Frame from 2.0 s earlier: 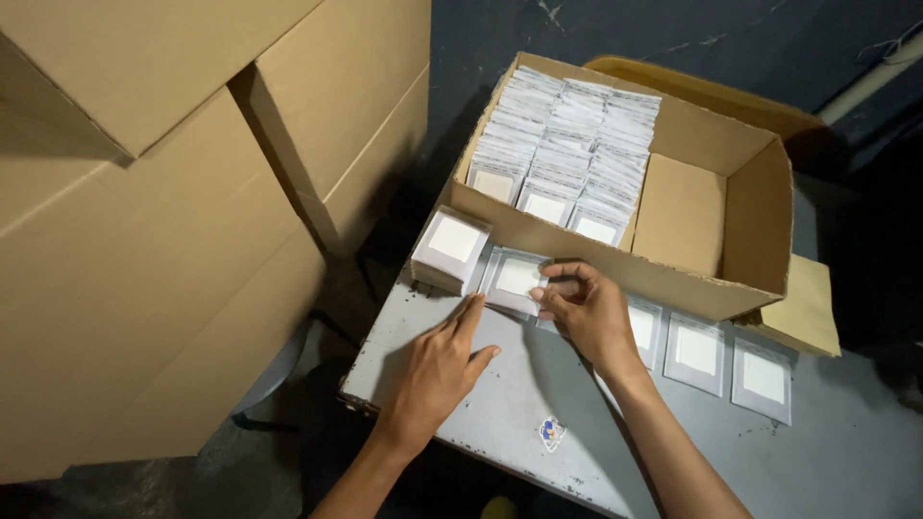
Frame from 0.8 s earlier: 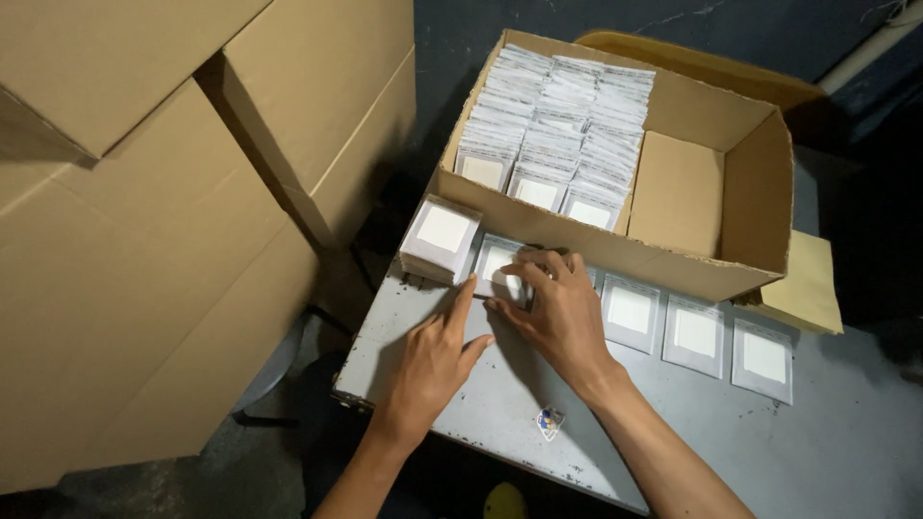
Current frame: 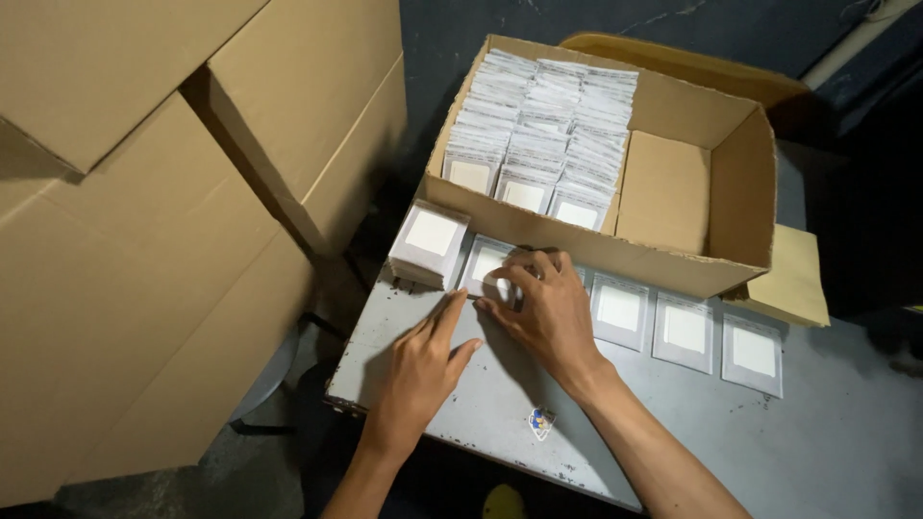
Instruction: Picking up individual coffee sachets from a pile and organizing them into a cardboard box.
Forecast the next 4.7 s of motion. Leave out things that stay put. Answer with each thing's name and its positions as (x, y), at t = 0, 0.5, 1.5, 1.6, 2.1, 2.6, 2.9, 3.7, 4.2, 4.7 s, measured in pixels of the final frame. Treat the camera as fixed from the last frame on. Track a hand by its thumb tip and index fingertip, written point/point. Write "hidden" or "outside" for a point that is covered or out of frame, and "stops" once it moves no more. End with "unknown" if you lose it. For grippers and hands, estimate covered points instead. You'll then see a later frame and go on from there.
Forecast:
small stack of white coffee sachets: (492, 268) (522, 245) stops
small stack of white coffee sachets: (522, 193) (522, 193) (522, 193) (522, 193) (522, 193) (522, 193) (531, 197) (530, 189) (566, 147) (638, 259)
left hand: (478, 346)/(462, 290) (495, 293)/(497, 263) (516, 169)/(521, 156) (515, 170)/(523, 159) (515, 170)/(525, 168) (520, 168)/(530, 166) (517, 169)/(528, 167) (516, 165)/(528, 159) (574, 116)/(558, 115) (654, 204)/(647, 209)
right hand: (484, 300)/(497, 275) (555, 261)/(551, 257) (605, 211)/(597, 189) (602, 211)/(597, 186) (602, 208)/(589, 183) (588, 193)/(577, 179) (588, 185)/(575, 166) (563, 169)/(556, 162) (611, 116)/(607, 111) (661, 243)/(664, 247)

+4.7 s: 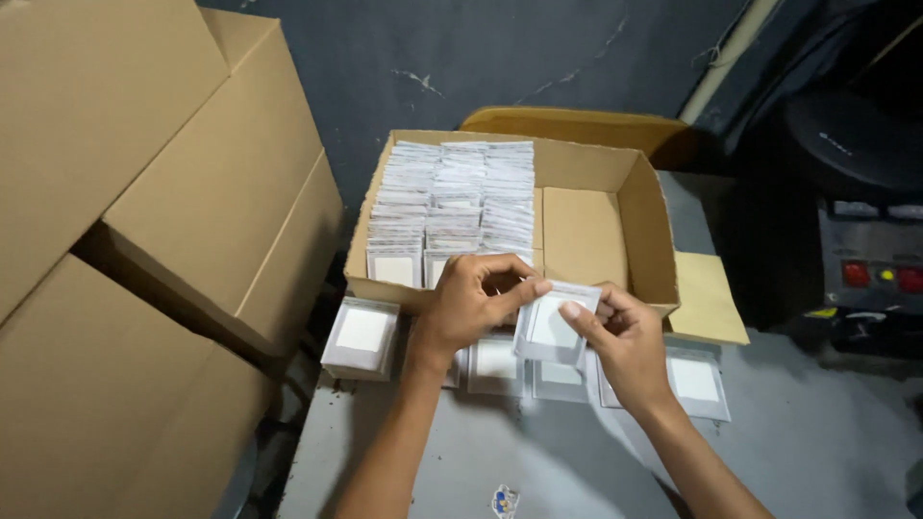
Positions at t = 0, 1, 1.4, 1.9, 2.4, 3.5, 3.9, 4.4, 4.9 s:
small stack of white coffee sachets: (557, 323) (587, 321) (583, 337) (575, 339) (567, 346) (572, 350) (569, 364) (562, 341) (585, 320)
left hand: (542, 284)/(540, 287) (566, 342)/(553, 339) (558, 333)/(544, 334) (573, 340)/(566, 334) (560, 334)/(552, 334) (566, 331)/(563, 326) (569, 341)/(566, 343) (569, 335)/(558, 328) (562, 289)/(552, 323)
right hand: (568, 309)/(573, 312) (593, 320)/(599, 306) (587, 327)/(590, 307) (587, 332)/(601, 291) (587, 329)/(599, 294) (592, 318)/(608, 287) (589, 323)/(600, 288) (575, 339)/(587, 287) (586, 343)/(605, 319)

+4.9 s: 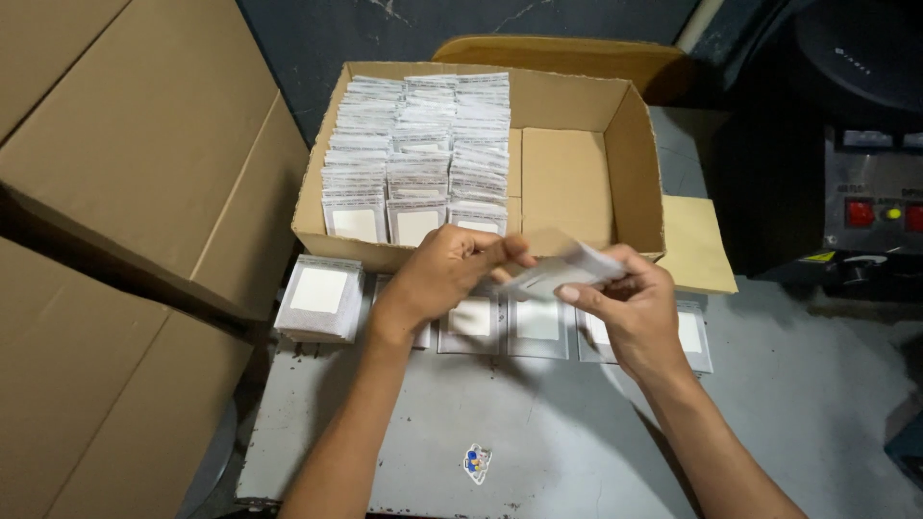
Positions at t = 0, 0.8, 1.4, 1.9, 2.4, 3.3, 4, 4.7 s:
small stack of white coffee sachets: (562, 272) (530, 278) (538, 260) (541, 266) (547, 249) (539, 252) (541, 243) (529, 239)
left hand: (531, 238)/(523, 276) (530, 294)/(522, 293) (535, 287)/(523, 283) (530, 288)/(520, 279) (539, 286)/(535, 284) (542, 295)/(532, 278) (533, 295)/(529, 250) (513, 291)/(518, 250)
right hand: (561, 297)/(583, 271) (563, 281)/(582, 227) (566, 276)/(592, 225) (568, 285)/(592, 230) (571, 269)/(593, 222) (560, 273)/(580, 231) (557, 284)/(587, 213) (565, 289)/(589, 205)

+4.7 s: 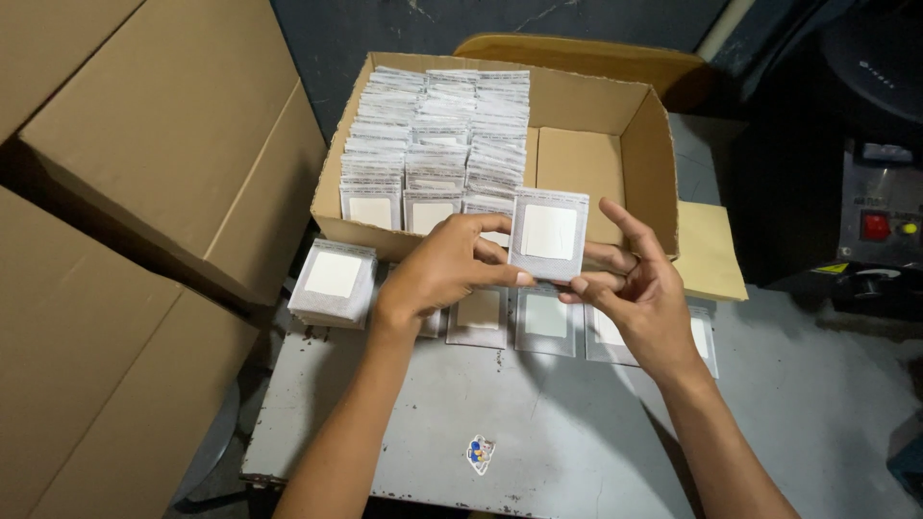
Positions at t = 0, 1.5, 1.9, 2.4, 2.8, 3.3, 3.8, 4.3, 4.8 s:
small stack of white coffee sachets: (548, 234) (559, 260) (556, 251) (563, 249) (560, 245) (569, 249) (569, 239) (557, 236) (553, 247)
left hand: (531, 283)/(536, 244) (549, 271)/(540, 276) (548, 293)/(546, 258) (529, 276)/(529, 275) (524, 268)/(522, 275) (540, 291)/(538, 266) (532, 280)/(536, 279) (541, 259)/(529, 252) (535, 272)/(529, 259)

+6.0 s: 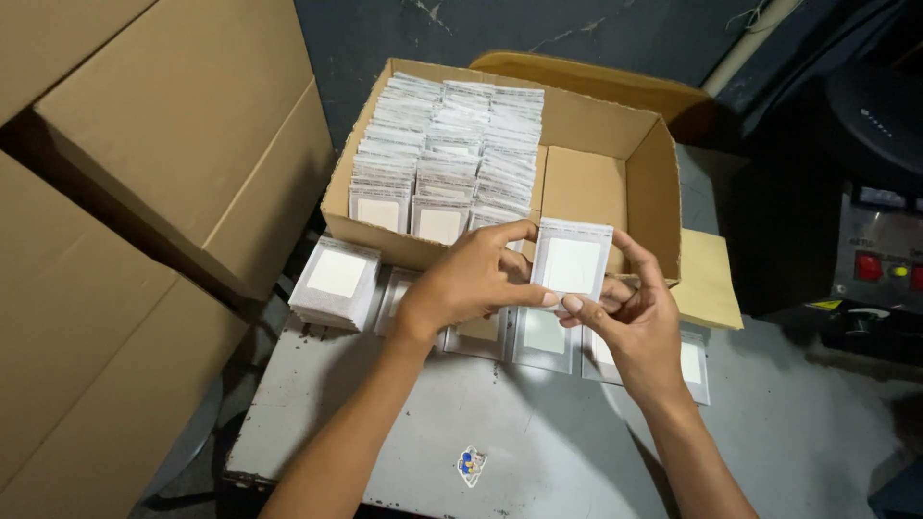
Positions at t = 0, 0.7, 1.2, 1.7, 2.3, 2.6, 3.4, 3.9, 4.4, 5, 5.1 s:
small stack of white coffee sachets: (571, 265) (565, 266) (554, 275) (556, 281) (577, 276) (575, 278) (577, 271) (574, 273) (562, 277) (556, 276) (555, 279)
left hand: (553, 300)/(553, 262) (528, 299)/(543, 257) (521, 275)/(526, 275) (545, 290)/(538, 280) (541, 273)/(536, 264) (545, 270)/(538, 262) (546, 294)/(535, 289) (543, 284)/(534, 286) (537, 272)/(532, 267) (508, 276)/(509, 265) (463, 279)/(462, 271)
right hand: (569, 304)/(615, 233) (580, 292)/(617, 230) (569, 299)/(566, 283) (558, 302)/(556, 295) (563, 306)/(558, 292) (562, 303)/(556, 286) (579, 293)/(576, 280) (561, 302)/(575, 261) (551, 314)/(567, 275) (573, 296)/(576, 287) (572, 298)/(575, 287)

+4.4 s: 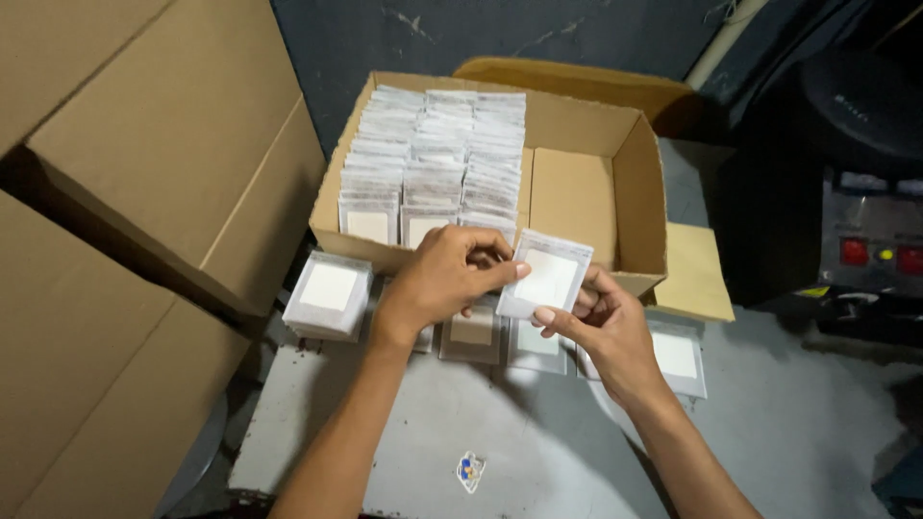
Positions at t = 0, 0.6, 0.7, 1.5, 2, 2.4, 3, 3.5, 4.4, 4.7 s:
small stack of white coffee sachets: (547, 278) (544, 274) (543, 276) (417, 311) (409, 309) (406, 311) (397, 316) (401, 314) (415, 313) (415, 313)
left hand: (519, 274)/(514, 270) (490, 281)/(491, 270) (445, 286)/(444, 277) (356, 413)/(348, 363) (358, 416)/(348, 356) (360, 414)/(349, 352) (362, 413)/(349, 354) (363, 414)/(352, 354) (389, 308)/(392, 288) (411, 201)/(420, 176)
right hand: (536, 315)/(551, 276) (558, 296)/(561, 287) (558, 298)/(561, 287) (415, 343)/(435, 305) (407, 339)/(434, 298) (404, 339)/(425, 304) (392, 372)/(383, 341) (398, 366)/(387, 344) (456, 296)/(450, 284) (528, 221)/(511, 199)

